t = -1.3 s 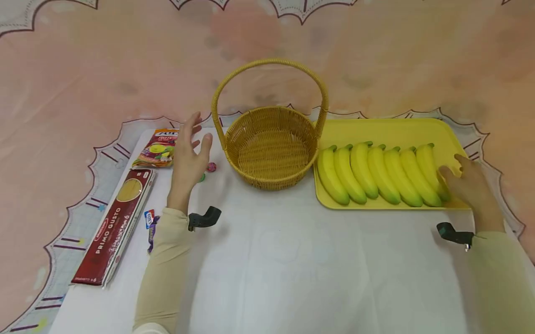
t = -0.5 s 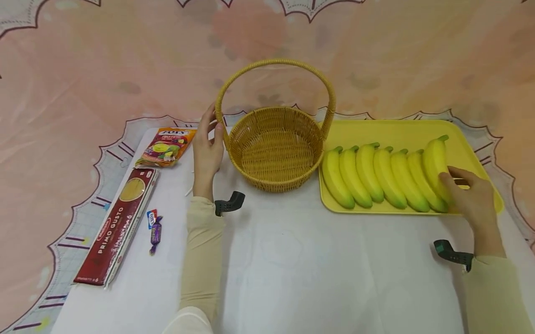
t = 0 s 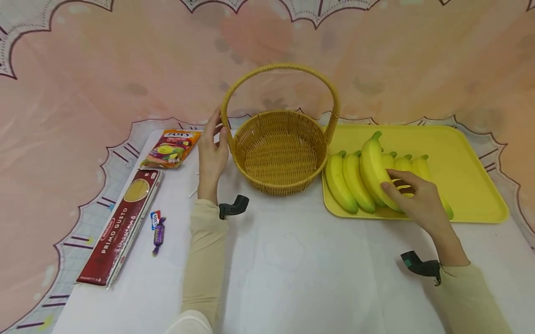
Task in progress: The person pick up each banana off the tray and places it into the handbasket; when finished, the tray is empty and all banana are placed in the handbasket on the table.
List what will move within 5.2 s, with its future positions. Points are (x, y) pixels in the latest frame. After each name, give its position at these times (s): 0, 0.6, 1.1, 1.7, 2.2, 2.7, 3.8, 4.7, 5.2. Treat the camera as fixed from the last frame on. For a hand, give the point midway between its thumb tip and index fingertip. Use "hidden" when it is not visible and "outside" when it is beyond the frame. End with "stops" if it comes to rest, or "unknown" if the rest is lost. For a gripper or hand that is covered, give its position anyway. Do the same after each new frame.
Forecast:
yellow banana: (374, 171) (288, 155) (260, 159) (254, 166) (257, 169) stops
yellow banana: (426, 178) (426, 178) (426, 178) (426, 178) (426, 178) (426, 178) (426, 184) (367, 177) (326, 171)
right hand: (379, 179) (291, 160) (257, 161) (254, 168) (284, 155) (355, 161) (422, 181) (367, 183) (326, 176)

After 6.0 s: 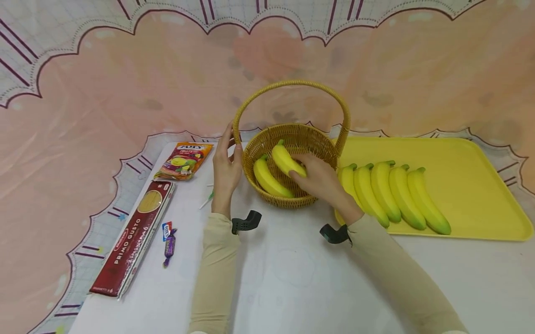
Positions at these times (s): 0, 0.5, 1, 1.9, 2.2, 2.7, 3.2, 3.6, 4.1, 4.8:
yellow banana: (286, 162) (279, 170) (282, 174) stops
yellow banana: (425, 200) (425, 200) (425, 200) (425, 200) (425, 200) (421, 193) (410, 189) (382, 186) (335, 178) (295, 154)
right hand: (285, 164) (276, 169) (281, 166) (360, 177) (393, 183) (418, 196) (413, 194) (383, 195) (338, 182) (294, 156)

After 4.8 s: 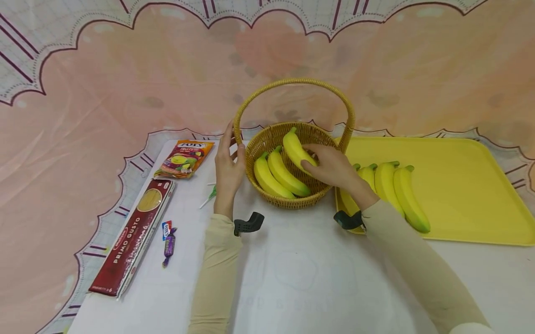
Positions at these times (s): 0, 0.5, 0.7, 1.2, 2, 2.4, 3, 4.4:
yellow banana: (298, 154) (293, 161) (294, 161) (297, 166) stops
yellow banana: (408, 199) (408, 199) (408, 199) (408, 199) (408, 199) (406, 193) (403, 188) (298, 173)
right hand: (296, 155) (290, 163) (292, 160) (310, 165) (390, 187) (406, 197) (402, 196) (301, 181)

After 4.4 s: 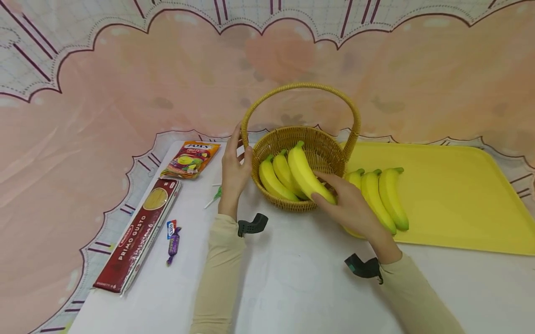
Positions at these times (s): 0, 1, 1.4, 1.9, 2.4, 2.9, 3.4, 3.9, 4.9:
yellow banana: (305, 175) (267, 175) (270, 179) stops
yellow banana: (391, 199) (391, 199) (391, 199) (391, 199) (391, 199) (393, 195) (384, 195) (353, 194) (287, 170)
right hand: (306, 184) (268, 181) (292, 177) (348, 178) (386, 196) (389, 205) (387, 211) (360, 208) (293, 177)

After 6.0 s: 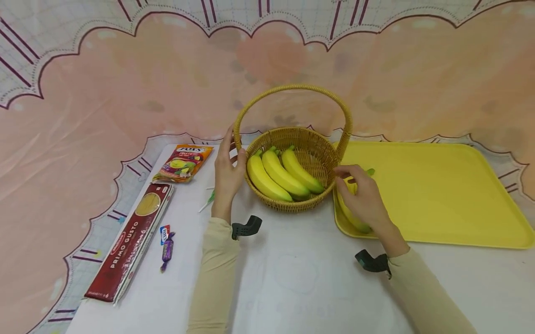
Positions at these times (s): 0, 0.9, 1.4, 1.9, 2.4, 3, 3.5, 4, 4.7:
yellow banana: (367, 175) (365, 198) (361, 197) (332, 187) (307, 169) (292, 166) (295, 170) stops
yellow banana: (349, 207) (349, 207) (349, 207) (349, 207) (349, 207) (349, 207) (349, 207) (349, 207) (352, 187)
right hand: (330, 176) (363, 203) (363, 206) (337, 193) (310, 174) (294, 169) (310, 170) (336, 191) (354, 197)

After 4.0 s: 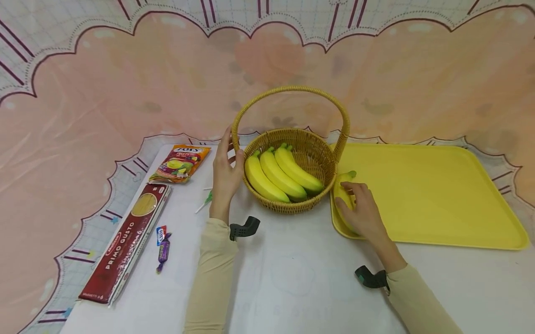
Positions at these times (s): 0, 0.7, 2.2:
yellow banana: (342, 195) (353, 188) (302, 152)
right hand: (334, 192) (352, 198) (301, 152)

